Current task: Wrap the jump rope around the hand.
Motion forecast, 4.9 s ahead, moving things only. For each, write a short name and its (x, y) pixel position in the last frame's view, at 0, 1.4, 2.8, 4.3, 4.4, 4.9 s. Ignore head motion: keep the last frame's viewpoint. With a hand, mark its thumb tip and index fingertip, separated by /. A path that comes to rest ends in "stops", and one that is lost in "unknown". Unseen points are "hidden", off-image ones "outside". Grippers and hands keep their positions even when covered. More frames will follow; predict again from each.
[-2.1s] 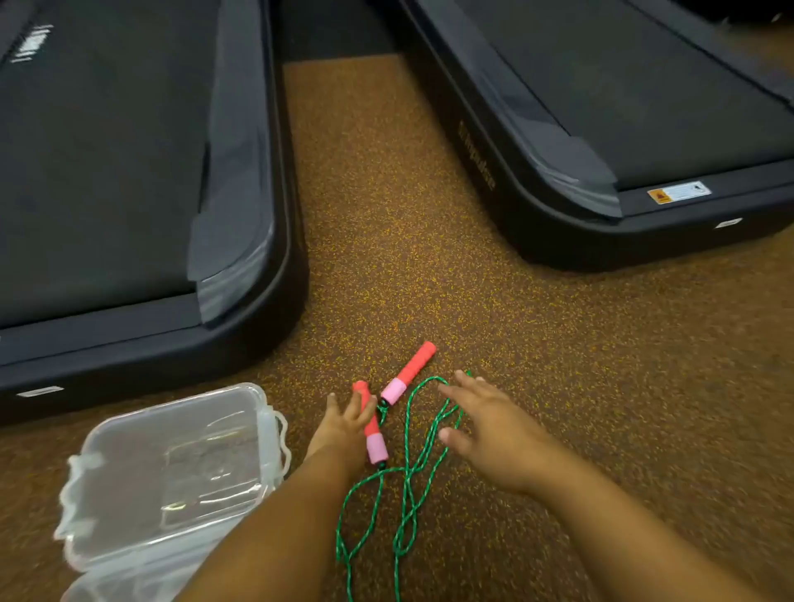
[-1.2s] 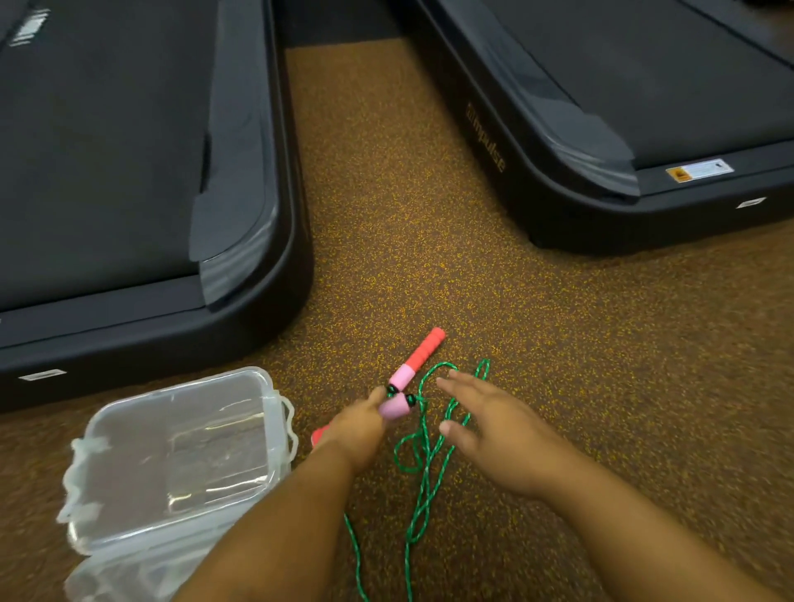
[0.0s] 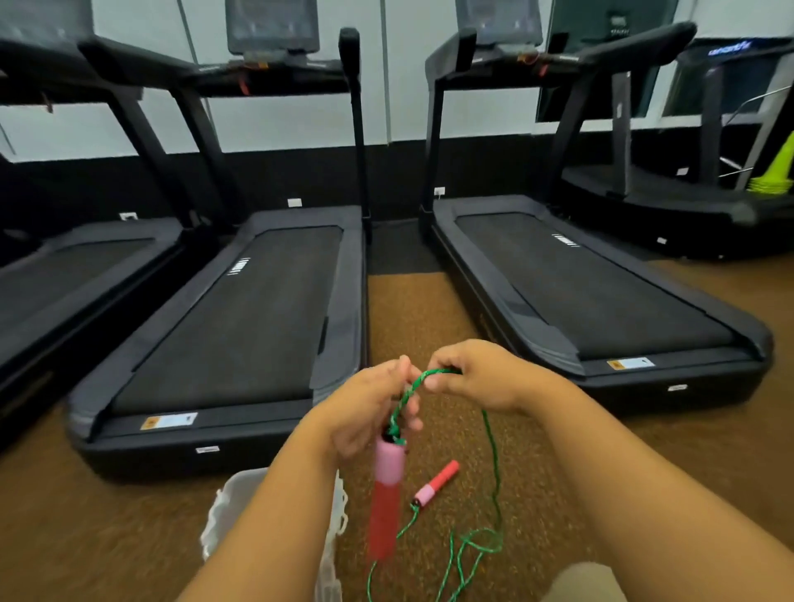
green jump rope with red and pink handles: (392, 441) (424, 435) (398, 413) (396, 416) (396, 415) (390, 379)
left hand: (413, 360)/(427, 388) (451, 367)/(473, 304) (388, 295)/(426, 282) (384, 302)/(422, 287) (387, 298)/(425, 283) (359, 276)/(374, 246)
right hand: (423, 384)/(431, 388) (426, 385)/(425, 399) (417, 342)/(396, 334) (411, 329)/(409, 328) (416, 318)/(410, 319) (413, 385)/(385, 364)

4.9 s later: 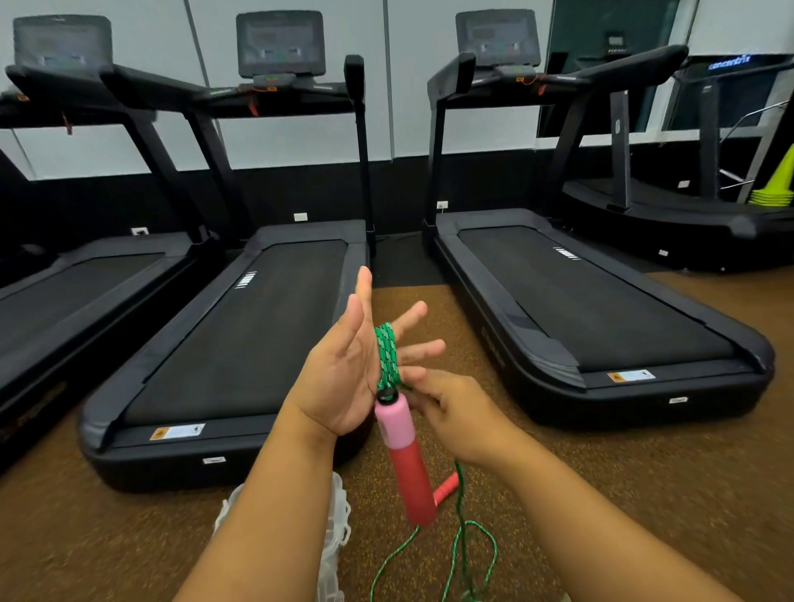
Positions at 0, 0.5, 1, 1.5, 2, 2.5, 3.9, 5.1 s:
green jump rope with red and pink handles: (388, 390) (384, 397) (395, 416) (402, 397) (375, 383) (395, 419) (372, 387) (400, 410)
left hand: (360, 296)/(375, 267) (365, 311)/(374, 287) (377, 319)/(414, 305) (363, 304)/(408, 287) (336, 307)/(361, 279) (361, 322)/(408, 312) (337, 307)/(353, 285) (422, 380)/(418, 295)
right hand: (411, 396)/(385, 376) (406, 419)/(408, 415) (421, 335)/(411, 334) (428, 380)/(407, 381) (401, 408)/(400, 403) (400, 356)/(400, 354) (390, 401)/(395, 401) (437, 341)/(410, 332)

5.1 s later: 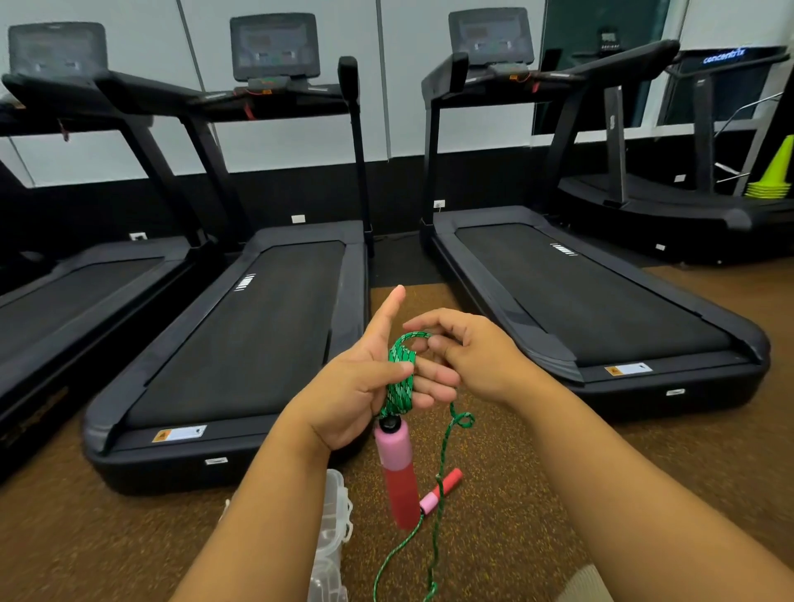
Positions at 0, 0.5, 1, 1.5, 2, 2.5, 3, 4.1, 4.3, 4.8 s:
green jump rope with red and pink handles: (396, 403) (384, 367) (362, 359) (352, 346) (328, 334) (364, 366) (393, 372) (370, 342) (374, 353) (378, 365)
left hand: (415, 373)/(411, 290) (367, 295)/(369, 257) (336, 290)/(340, 255) (309, 285)/(308, 257) (277, 282)/(273, 268) (350, 296)/(367, 277) (364, 290)/(400, 261) (349, 276)/(347, 240) (365, 296)/(373, 259) (369, 290)/(386, 262)
right hand: (431, 336)/(405, 327) (405, 379)/(393, 386) (399, 416)/(376, 397) (415, 417)/(411, 407) (418, 388)/(443, 397) (382, 334)/(386, 325) (420, 276)/(424, 277) (400, 389)/(393, 378) (383, 363)/(391, 353) (380, 310)/(391, 310)

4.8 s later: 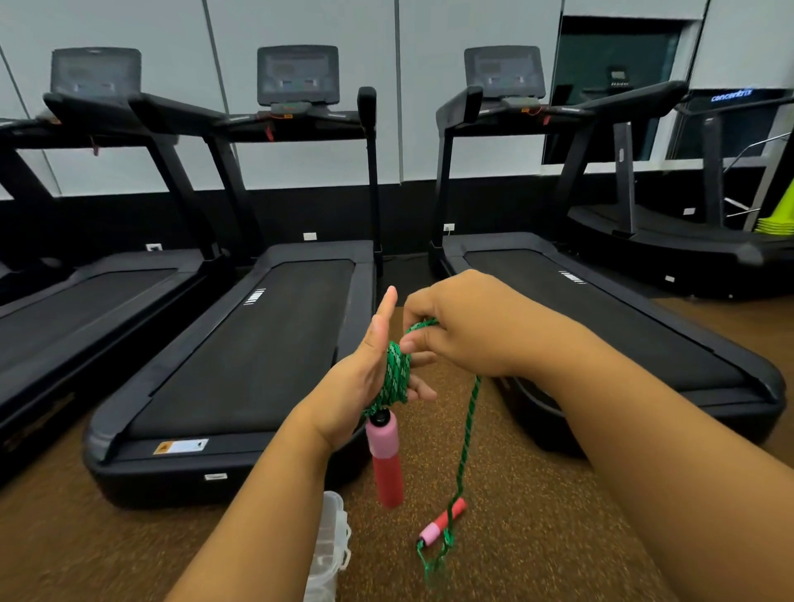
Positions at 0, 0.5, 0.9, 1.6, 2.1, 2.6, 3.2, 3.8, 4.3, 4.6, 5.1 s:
green jump rope with red and pink handles: (391, 389) (385, 383) (378, 370) (379, 367) (377, 336) (380, 367) (392, 385) (389, 344) (392, 337) (376, 326) (382, 341)
left hand: (385, 314)/(402, 286) (410, 333)/(397, 266) (401, 339)/(376, 253) (401, 333)/(382, 248) (355, 274)/(351, 228) (371, 293)/(380, 261) (383, 301)/(409, 278) (373, 271)/(387, 237) (361, 272)/(377, 234) (347, 265)/(354, 225) (386, 280)/(376, 241)
right hand: (395, 334)/(406, 335) (419, 324)/(406, 341) (409, 357)/(394, 359) (415, 351)/(409, 357) (395, 393)/(379, 371) (384, 388)/(393, 375) (408, 321)/(401, 323) (416, 336)/(392, 330) (405, 357)/(394, 344) (395, 378)/(382, 358) (384, 358)/(389, 355)

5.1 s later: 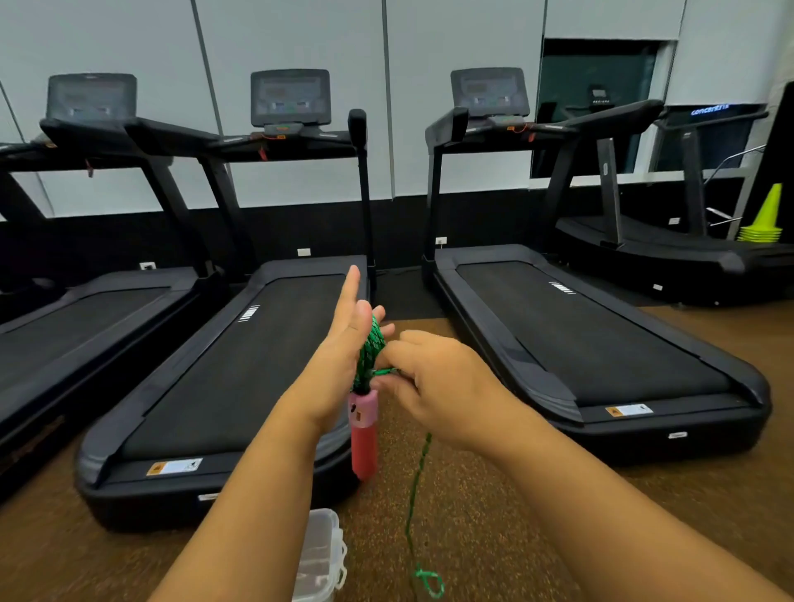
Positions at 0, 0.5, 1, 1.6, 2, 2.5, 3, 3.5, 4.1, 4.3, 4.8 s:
green jump rope with red and pink handles: (368, 356) (376, 351) (382, 361) (383, 359) (366, 339) (365, 337) (353, 341) (368, 358) (375, 363) (371, 360) (371, 330)
left hand: (371, 299)/(362, 261) (385, 280)/(369, 243) (400, 336)/(382, 259) (410, 341)/(383, 253) (374, 314)/(340, 243) (372, 308)/(334, 238) (327, 277)/(318, 245) (353, 279)/(377, 268) (404, 344)/(392, 263) (400, 340)/(386, 259) (384, 311)/(351, 234)
right hand: (370, 372)/(375, 369) (376, 313)/(378, 311) (385, 297)/(381, 297) (396, 339)/(383, 340) (396, 353)/(392, 372) (403, 365)/(402, 383) (384, 387)/(384, 381) (373, 342)/(388, 339) (385, 301)/(381, 302) (383, 299)/(380, 307) (394, 344)/(373, 332)

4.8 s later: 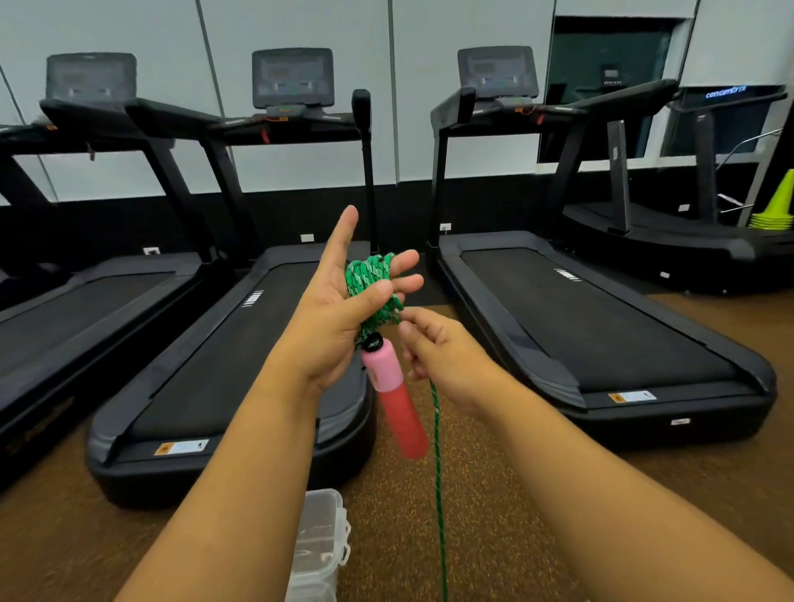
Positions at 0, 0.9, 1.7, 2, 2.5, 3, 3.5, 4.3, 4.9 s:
green jump rope with red and pink handles: (376, 310) (377, 346) (392, 345) (392, 322) (367, 306) (379, 335) (389, 355) (392, 327) (383, 334)
left hand: (389, 291)/(355, 213) (351, 277)/(384, 261) (365, 267)/(412, 252) (351, 255)/(382, 223) (343, 263)/(333, 217) (365, 282)/(375, 253) (383, 292)/(399, 262) (350, 258)/(380, 231) (375, 279)/(359, 235)
right hand: (399, 325)/(378, 314) (384, 365)/(384, 362) (417, 314)/(410, 310) (405, 329)/(395, 318) (403, 365)/(382, 345) (385, 357)/(381, 353) (400, 318)/(395, 315) (412, 338)/(402, 329) (389, 366)/(393, 364)

